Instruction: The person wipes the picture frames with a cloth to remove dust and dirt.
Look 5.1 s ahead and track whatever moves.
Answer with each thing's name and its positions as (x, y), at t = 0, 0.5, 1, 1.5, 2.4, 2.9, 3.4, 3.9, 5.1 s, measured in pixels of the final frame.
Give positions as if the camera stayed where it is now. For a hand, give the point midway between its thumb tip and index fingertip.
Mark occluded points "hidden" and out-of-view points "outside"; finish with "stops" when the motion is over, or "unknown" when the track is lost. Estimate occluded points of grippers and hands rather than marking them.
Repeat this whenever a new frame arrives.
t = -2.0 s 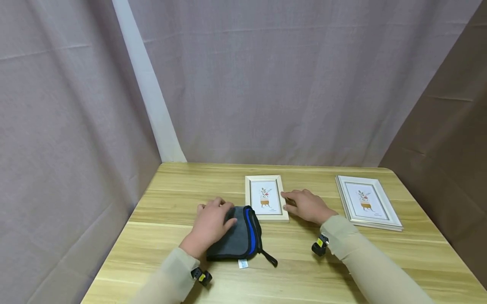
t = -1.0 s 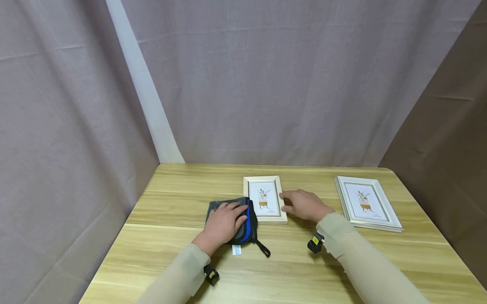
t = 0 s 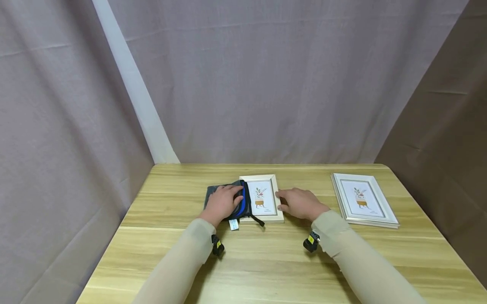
gray cloth with blue trim: (228, 200) (228, 196) (228, 197) (228, 208) (231, 232) (232, 244) (252, 258) (267, 260) (264, 260)
left hand: (252, 191) (251, 186) (251, 188) (252, 199) (256, 227) (258, 243) (282, 263) (298, 265) (253, 202)

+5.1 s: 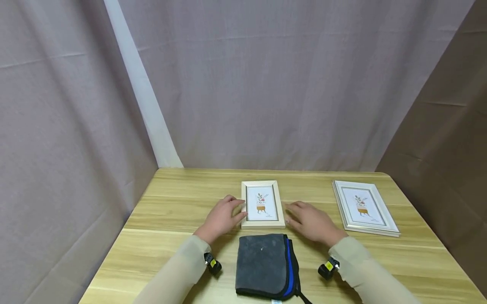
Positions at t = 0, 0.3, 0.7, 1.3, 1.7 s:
light wooden picture frame: (262, 203) (262, 203) (252, 202) (217, 205) (201, 207)
left hand: (255, 206) (256, 208) (246, 206) (212, 209) (196, 212)
right hand: (293, 211) (295, 216) (297, 217) (306, 220) (310, 220)

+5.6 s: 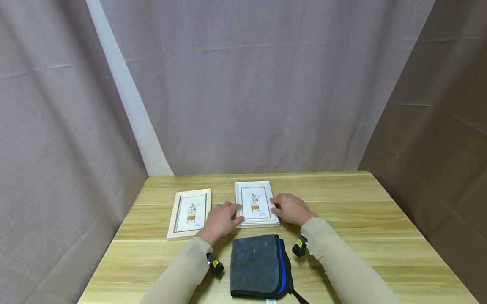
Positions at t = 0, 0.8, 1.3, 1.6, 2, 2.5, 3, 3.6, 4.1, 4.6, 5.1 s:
gray cloth with blue trim: (259, 265) (259, 266) (265, 261) (285, 245) (303, 234) (300, 229) (299, 227) (298, 227) (296, 226) (295, 225) (292, 223)
right hand: (279, 204) (277, 233) (284, 235) (304, 223) (319, 213) (311, 205) (308, 203) (285, 222) (284, 219) (282, 217) (280, 214)

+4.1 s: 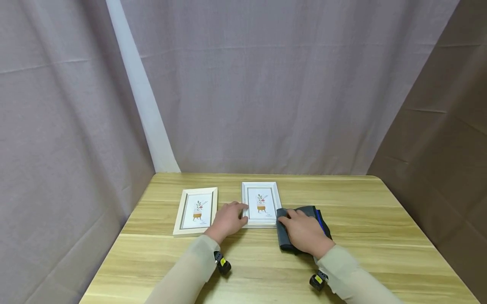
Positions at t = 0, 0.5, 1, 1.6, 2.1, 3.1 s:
gray cloth with blue trim: (302, 229) (301, 227) (298, 225) (295, 220) (293, 213) (290, 198)
right hand: (290, 221) (289, 219) (287, 215) (286, 210) (284, 205) (281, 192)

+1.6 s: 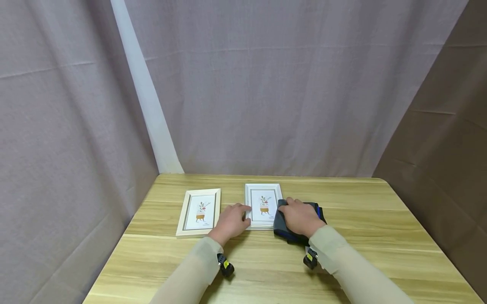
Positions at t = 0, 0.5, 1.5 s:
gray cloth with blue trim: (298, 222) (297, 216) (294, 200)
right hand: (289, 212) (288, 207) (284, 193)

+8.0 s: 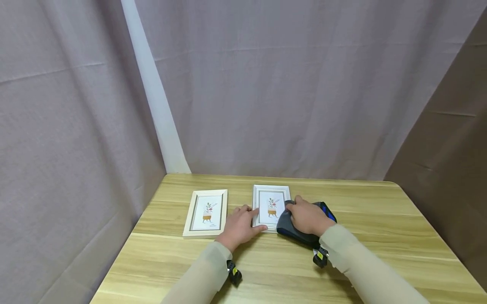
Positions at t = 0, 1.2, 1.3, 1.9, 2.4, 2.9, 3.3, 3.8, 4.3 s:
gray cloth with blue trim: (305, 225) (309, 238) (309, 239) (305, 233) (302, 230) (299, 226) (298, 219) (296, 212) (295, 207)
right hand: (295, 211) (298, 226) (298, 225) (292, 224) (289, 223) (287, 217) (287, 212) (286, 206) (285, 201)

